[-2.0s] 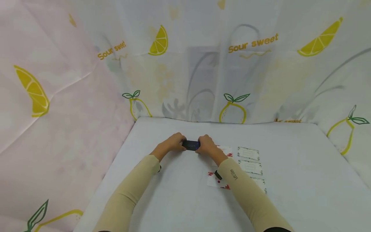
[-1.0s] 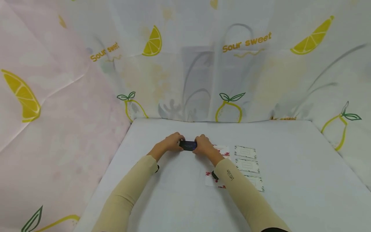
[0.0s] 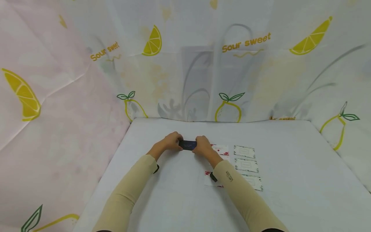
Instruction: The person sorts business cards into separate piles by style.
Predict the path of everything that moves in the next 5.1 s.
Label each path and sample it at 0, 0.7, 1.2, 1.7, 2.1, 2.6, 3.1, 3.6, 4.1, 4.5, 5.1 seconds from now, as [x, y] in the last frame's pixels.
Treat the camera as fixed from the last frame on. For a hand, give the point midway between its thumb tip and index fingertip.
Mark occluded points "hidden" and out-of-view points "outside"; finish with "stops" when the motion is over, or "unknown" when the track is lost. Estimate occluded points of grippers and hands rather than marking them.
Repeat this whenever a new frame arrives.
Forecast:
right hand: [191, 147] [191, 147] [191, 148] [191, 147] [190, 147] [190, 142] [222, 137] [252, 147] [257, 149] [251, 148] [236, 144]

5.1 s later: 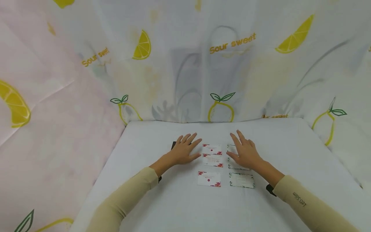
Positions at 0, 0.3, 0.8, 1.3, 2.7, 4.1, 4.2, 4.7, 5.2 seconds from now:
right hand: [227, 143] [221, 143] [216, 146] [213, 149] stops

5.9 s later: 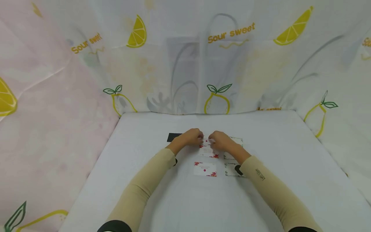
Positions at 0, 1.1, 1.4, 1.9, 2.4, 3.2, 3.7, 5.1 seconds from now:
red floral card with text: [209, 151] [209, 151] [209, 151] [207, 151] [207, 151] [208, 150] [209, 150] [206, 140]
left hand: [200, 140] [202, 145] [202, 148] [201, 149] [202, 150] [201, 152] [201, 149] [199, 142]
right hand: [207, 142] [211, 147] [210, 149] [207, 151] [208, 150] [210, 154] [211, 146] [207, 142]

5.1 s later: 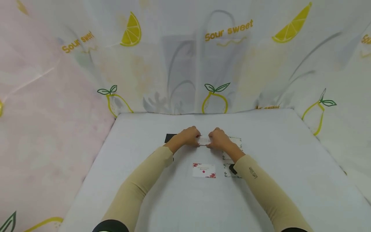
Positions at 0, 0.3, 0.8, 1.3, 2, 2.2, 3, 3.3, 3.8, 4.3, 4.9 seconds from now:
left hand: [197, 142] [197, 141] [197, 141] [196, 141] [198, 139] [198, 139] [190, 141] [174, 142] [165, 143] unknown
right hand: [205, 142] [205, 141] [205, 141] [205, 141] [206, 140] [205, 139] [217, 135] [229, 140] [238, 145] [230, 150] [208, 166]

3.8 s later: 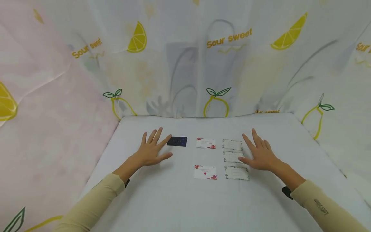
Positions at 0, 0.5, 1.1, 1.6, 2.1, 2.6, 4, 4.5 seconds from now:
red floral card with red dot: [205, 172] [205, 172] [205, 172] [205, 172] [206, 172] [207, 165] [207, 146] [206, 144]
right hand: [239, 147] [231, 152] [210, 167] [204, 173] [206, 169] [209, 161] [208, 146] [206, 145]

